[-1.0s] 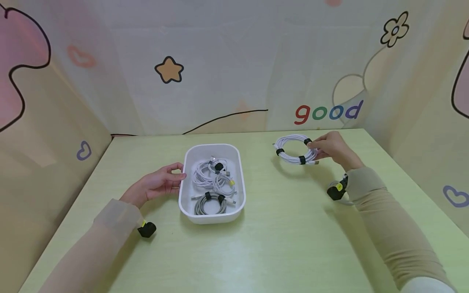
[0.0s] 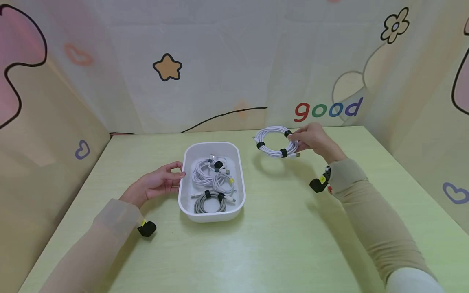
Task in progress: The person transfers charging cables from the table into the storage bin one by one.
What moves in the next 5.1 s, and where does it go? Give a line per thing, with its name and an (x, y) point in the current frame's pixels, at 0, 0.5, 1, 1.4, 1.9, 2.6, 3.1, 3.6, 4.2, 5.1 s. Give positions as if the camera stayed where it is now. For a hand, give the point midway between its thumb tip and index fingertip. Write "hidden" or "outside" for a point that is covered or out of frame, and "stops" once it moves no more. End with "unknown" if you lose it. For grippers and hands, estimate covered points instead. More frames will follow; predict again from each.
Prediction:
large white coiled cable with black straps: (276, 142) (266, 141) (252, 141) (240, 143) (225, 148) (214, 160) (214, 165) stops
small white coiled cable with red ties: (345, 190) (345, 190) (345, 190) (345, 190) (345, 190) (345, 190) (345, 190) (345, 190) (345, 190) (331, 183)
right hand: (288, 139) (279, 137) (265, 138) (254, 140) (240, 143) (230, 141) (266, 138) (313, 151) (334, 178) (329, 175)

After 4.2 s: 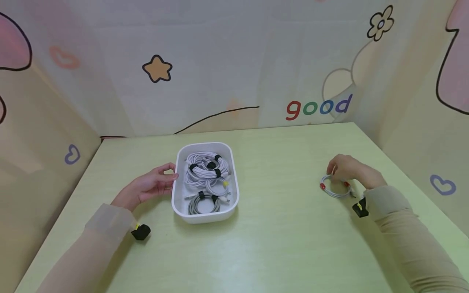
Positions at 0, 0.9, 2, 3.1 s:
small white coiled cable with red ties: (336, 186) (322, 179) (290, 167) (249, 166)
right hand: (326, 175) (321, 171) (292, 160) (254, 159)

